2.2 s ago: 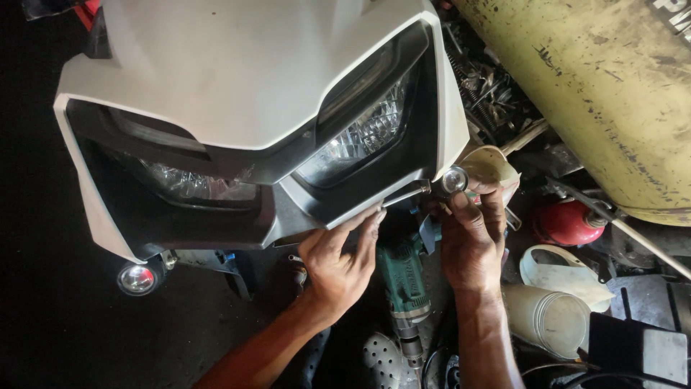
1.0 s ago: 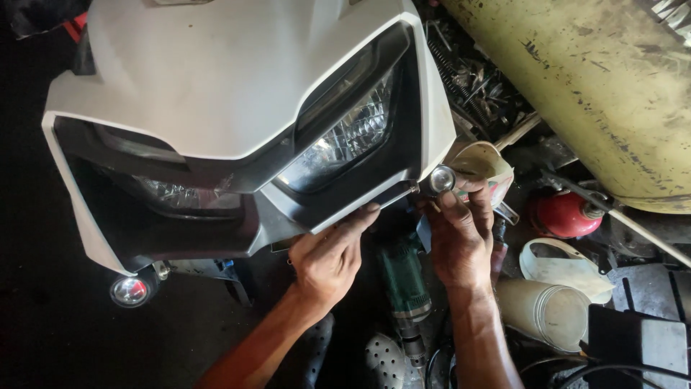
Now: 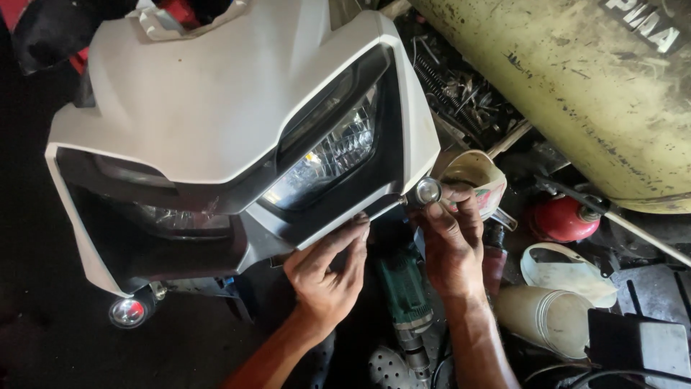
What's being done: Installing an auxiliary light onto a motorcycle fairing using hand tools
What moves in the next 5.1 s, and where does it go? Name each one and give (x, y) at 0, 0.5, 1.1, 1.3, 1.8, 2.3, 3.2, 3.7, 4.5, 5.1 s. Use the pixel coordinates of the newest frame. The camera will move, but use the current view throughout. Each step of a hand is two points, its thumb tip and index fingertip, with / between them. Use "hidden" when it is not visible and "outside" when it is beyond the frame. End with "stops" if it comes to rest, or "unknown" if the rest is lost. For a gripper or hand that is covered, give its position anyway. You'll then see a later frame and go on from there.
left hand: (365, 230)/(365, 223) (365, 230)/(363, 232) (353, 231)/(352, 217) (358, 219)/(365, 214) (369, 230)/(375, 223) (347, 219)/(346, 215) (367, 231)/(363, 235) (353, 237)/(359, 233) (366, 228)/(364, 212) (360, 229)/(361, 213)

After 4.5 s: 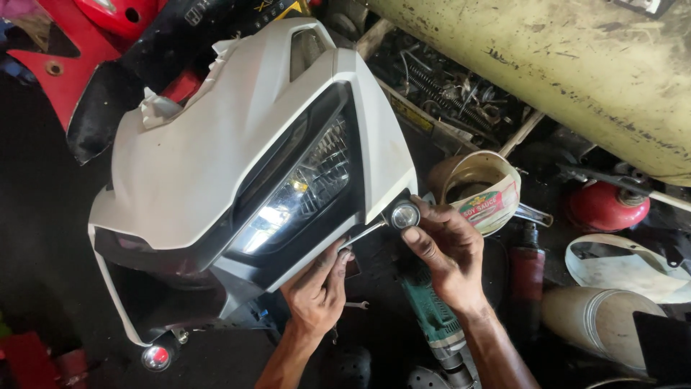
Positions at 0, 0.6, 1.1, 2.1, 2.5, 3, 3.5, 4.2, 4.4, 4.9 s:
L-shaped metal hex key: (362, 234) (360, 236) (354, 237) (365, 233) (361, 232) (372, 238) (378, 235) (371, 237) (372, 237) (377, 220)
left hand: (347, 254)/(343, 239) (343, 255)/(341, 240) (339, 251)/(346, 248) (376, 255)/(369, 254) (367, 249)/(369, 241) (370, 233)/(371, 232) (370, 227)/(376, 229) (392, 254)/(393, 246) (400, 261)/(391, 245) (365, 237)/(375, 227)
right hand: (409, 235)/(417, 211) (408, 233)/(416, 214) (409, 226)/(412, 204) (408, 225)/(409, 208) (406, 222)/(408, 205) (415, 223)/(419, 203) (410, 224)/(415, 200) (400, 226)/(402, 199) (401, 226)/(399, 200) (399, 225)/(395, 198)

